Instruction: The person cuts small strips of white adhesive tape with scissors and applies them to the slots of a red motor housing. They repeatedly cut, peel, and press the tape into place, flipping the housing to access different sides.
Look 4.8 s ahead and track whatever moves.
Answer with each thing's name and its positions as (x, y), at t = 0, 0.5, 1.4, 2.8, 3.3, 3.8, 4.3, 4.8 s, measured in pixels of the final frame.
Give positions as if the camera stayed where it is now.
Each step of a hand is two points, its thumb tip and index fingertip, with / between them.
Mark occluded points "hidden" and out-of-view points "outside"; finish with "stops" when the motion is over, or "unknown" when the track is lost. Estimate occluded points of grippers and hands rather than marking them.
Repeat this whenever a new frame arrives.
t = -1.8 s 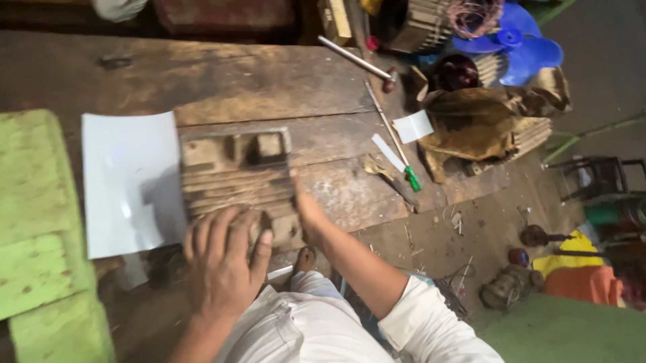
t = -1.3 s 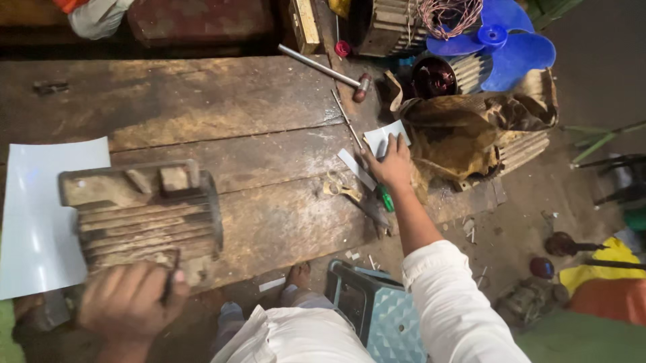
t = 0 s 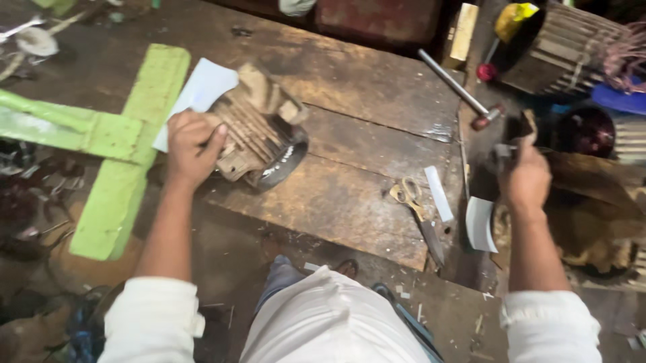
narrow white tape strip: (504, 151) (416, 208) (291, 210) (344, 259) (358, 247) (370, 252) (381, 260) (367, 264)
left hand: (225, 127)/(217, 137) (231, 130)/(226, 127) (288, 209)/(292, 201) (351, 238)/(351, 229) (355, 258)/(357, 227) (360, 252)/(362, 245) (372, 255)/(375, 250) (369, 250)/(367, 242)
right hand: (506, 153)/(510, 138) (452, 205)/(460, 191) (302, 226)/(306, 215) (372, 245)/(377, 237) (369, 247)/(370, 242) (383, 260)/(384, 252) (388, 265)/(397, 263) (387, 258)/(388, 254)

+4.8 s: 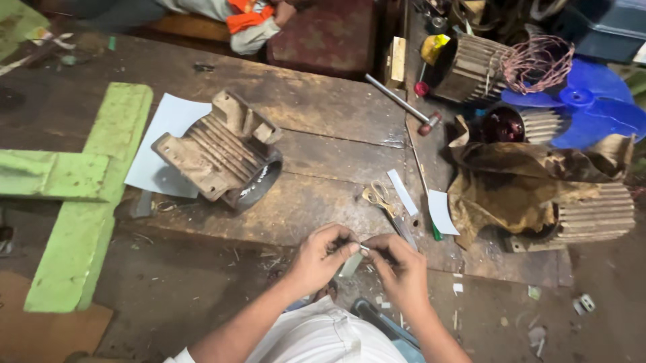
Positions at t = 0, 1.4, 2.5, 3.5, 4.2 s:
brass-handled scissors: (389, 212) (366, 227) (384, 226) (356, 239) (363, 229)
narrow white tape strip: (354, 260) (321, 207) (352, 215) (314, 208) (311, 209)
left hand: (354, 247)/(351, 240) (335, 233)/(343, 218) (346, 210)/(344, 206) (324, 237)/(333, 227) (328, 228)/(333, 220)
right hand: (371, 253)/(371, 249) (356, 225)/(355, 212) (357, 222)/(360, 217) (349, 231)/(349, 220) (346, 216)/(345, 206)

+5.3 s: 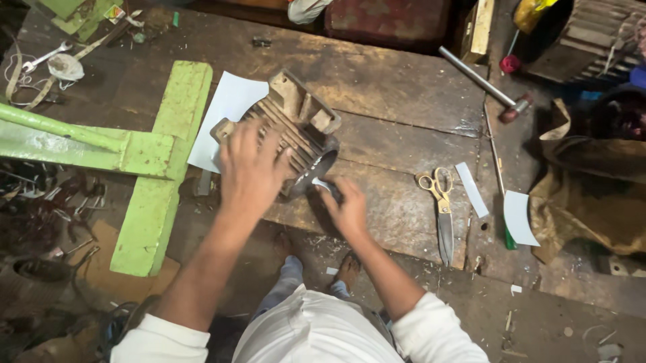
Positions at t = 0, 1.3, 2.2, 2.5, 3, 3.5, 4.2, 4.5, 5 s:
red ribbed motor housing: (281, 133) (283, 132) (306, 146) (330, 166) (356, 175) (349, 171) (306, 159) (297, 157) (300, 128)
narrow white tape strip: (322, 185) (313, 175) hidden hidden hidden hidden hidden hidden hidden
left hand: (289, 153)/(279, 127) (288, 154)/(276, 130) (290, 177)/(266, 145) (237, 162)/(240, 155) (285, 194)/(287, 181) (282, 197)/(284, 179) (263, 185)/(264, 169) (255, 143)/(257, 140) (291, 74)/(279, 91)
right hand: (321, 188)/(325, 179) (318, 187)/(324, 181) (353, 162)/(339, 165) (368, 159)/(356, 157) (396, 162)/(387, 158) (393, 154)/(385, 148) (350, 198)/(349, 186) (342, 200)/(348, 202) (488, 196)/(505, 192)

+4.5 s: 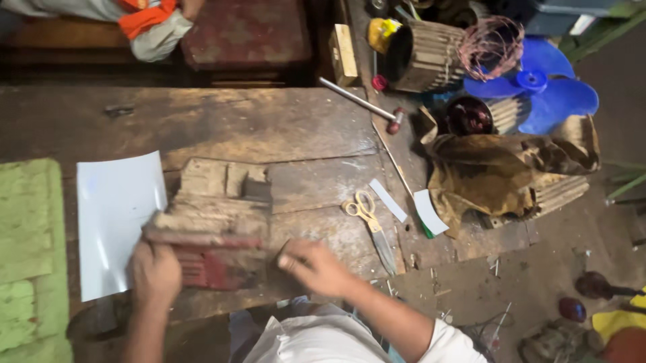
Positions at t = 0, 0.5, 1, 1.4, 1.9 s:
red ribbed motor housing: (212, 224) (208, 190) (205, 189) (208, 188) (214, 182)
narrow white tape strip: (388, 200) (388, 200) (388, 200) (388, 200) (377, 210)
long green-handled screwdriver: (404, 182) (396, 176) (373, 198) (376, 200) (375, 211)
left hand: (157, 233)/(155, 224) (175, 142)/(163, 161) (176, 138)/(164, 159) stops
right hand: (283, 260)/(289, 257) (398, 197)/(408, 189) (393, 193)/(398, 190) (392, 187)/(395, 181) (387, 229)/(383, 213)

